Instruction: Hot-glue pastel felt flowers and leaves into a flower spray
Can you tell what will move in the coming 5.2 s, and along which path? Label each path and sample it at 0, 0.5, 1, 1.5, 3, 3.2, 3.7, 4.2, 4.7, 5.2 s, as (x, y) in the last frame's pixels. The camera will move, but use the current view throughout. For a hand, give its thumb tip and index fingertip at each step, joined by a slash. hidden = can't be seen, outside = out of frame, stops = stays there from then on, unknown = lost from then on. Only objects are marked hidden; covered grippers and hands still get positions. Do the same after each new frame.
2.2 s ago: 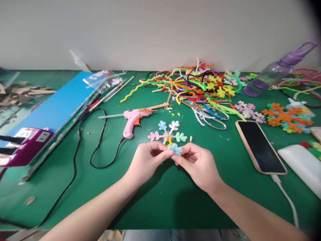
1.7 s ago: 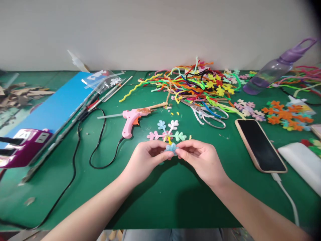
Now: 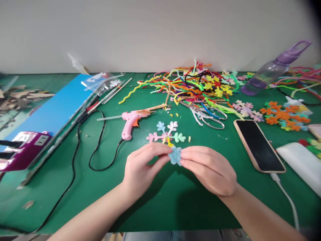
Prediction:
light blue felt flower: (176, 155) (176, 156) (174, 155) (175, 148) (177, 152) (176, 151) (173, 150) (185, 132) (172, 127) (167, 134)
left hand: (169, 156)/(172, 154) (171, 155)/(169, 151) (171, 153)/(168, 149) (169, 153)/(170, 150) (168, 157)/(173, 157) (168, 155)/(172, 155) (167, 153)/(171, 153) (151, 139)/(156, 135) (148, 135)/(154, 133) (153, 136)/(158, 134)
right hand: (190, 168)/(178, 166) (190, 167)/(180, 169) (179, 155)/(178, 156) (181, 152)/(179, 150) (193, 147)/(193, 140) (182, 162)/(182, 147) (180, 158)/(176, 151) (189, 139)/(189, 132) (177, 133)/(177, 124) (171, 138)/(169, 131)

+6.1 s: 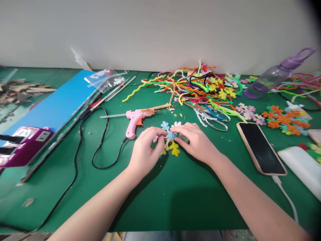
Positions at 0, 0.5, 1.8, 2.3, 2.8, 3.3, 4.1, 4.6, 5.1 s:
short wooden stick: (161, 106) (161, 106) (161, 106) (161, 106) (161, 106) (162, 107) (166, 92) (169, 131) (170, 134)
left hand: (162, 137)/(168, 136) (165, 140)/(171, 137) (159, 137)/(160, 134) (158, 137)/(159, 135) (159, 137)/(154, 143) (135, 123)/(130, 132) (136, 125)/(128, 132) (157, 142)/(157, 147) (159, 141)/(159, 146)
right hand: (176, 139)/(171, 132) (185, 135)/(178, 135) (216, 114)/(211, 111) (215, 115)/(209, 112) (193, 109)/(191, 108) (172, 103)/(170, 103) (179, 95)/(179, 94) (187, 134)/(183, 131) (183, 133)/(179, 131)

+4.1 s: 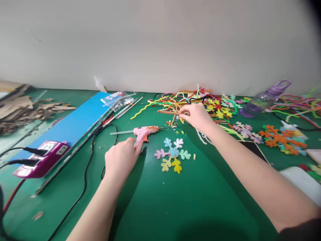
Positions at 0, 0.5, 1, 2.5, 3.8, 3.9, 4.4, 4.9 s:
short wooden stick: (169, 112) (172, 148) (173, 152) (173, 153) (191, 139) (184, 138) (180, 153) (181, 154)
left hand: (142, 142)/(135, 148) (161, 158)/(161, 163) (163, 158)/(163, 163) (161, 155)/(160, 160) (153, 154)/(159, 158) stops
right hand: (180, 115)/(180, 114) (188, 151)/(185, 148) (185, 150)/(181, 148) (186, 151)/(181, 150) (195, 152)/(194, 148) (194, 152)/(193, 149) (188, 151)/(187, 149) (187, 154)/(186, 152)

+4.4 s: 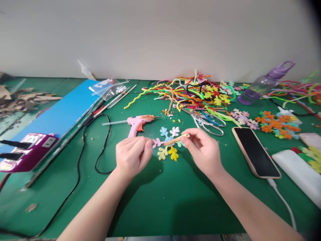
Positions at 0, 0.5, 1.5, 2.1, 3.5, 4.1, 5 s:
short wooden stick: (176, 140) (177, 141) (179, 140) (181, 141) (189, 133) (185, 133) (186, 131)
left hand: (148, 142)/(153, 147) (150, 143)/(154, 148) (170, 160)/(173, 154) (167, 158)/(173, 155) stops
right hand: (184, 138)/(183, 135) (183, 141)/(182, 139) (185, 141)/(185, 137) (187, 140)/(186, 137) (197, 132)/(196, 129) (192, 135)/(191, 131) (195, 132)/(194, 129)

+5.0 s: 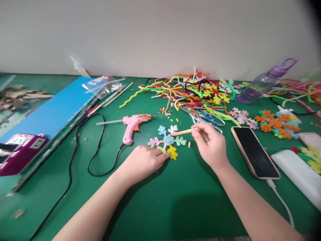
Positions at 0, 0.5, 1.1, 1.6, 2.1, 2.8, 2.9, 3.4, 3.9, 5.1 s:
short wooden stick: (184, 132) (183, 134) (181, 136) (181, 134) (180, 124) (169, 139) (168, 136) (176, 130) (179, 124) (175, 124)
left hand: (162, 159)/(168, 155) (162, 159)/(168, 155) (162, 158)/(169, 155) (161, 159)/(169, 155) (166, 160)/(168, 156) (160, 145)/(160, 145) (159, 144)/(159, 145) (155, 141)/(151, 143) (156, 143)/(156, 137) (163, 150)/(158, 143)
right hand: (193, 133)/(192, 130) (191, 136)/(188, 134) (189, 140)/(183, 138) (191, 138)/(187, 134) (192, 131)/(193, 130) (182, 138)/(179, 136) (184, 136)/(181, 134) (189, 132)/(186, 129) (192, 120)/(190, 120) (185, 115)/(181, 118)

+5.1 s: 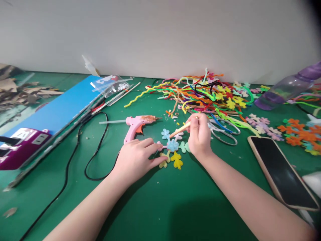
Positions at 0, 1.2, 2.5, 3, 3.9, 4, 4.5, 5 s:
short wooden stick: (182, 129) (178, 133) (182, 128) (179, 131) (178, 132) (178, 132) (182, 126) (170, 130)
left hand: (166, 157)/(161, 148) (170, 167)/(163, 151) (159, 144)/(158, 145) (162, 147)/(164, 144) (167, 152)/(167, 142) (167, 152)/(168, 141) (164, 146)/(165, 137) (153, 140)/(154, 138)
right hand: (194, 119)/(189, 122) (188, 118)/(185, 124) (196, 115)/(191, 122) (191, 116)/(187, 122) (189, 117)/(185, 124) (189, 117)/(185, 124) (196, 115)/(191, 120) (181, 134)/(178, 130)

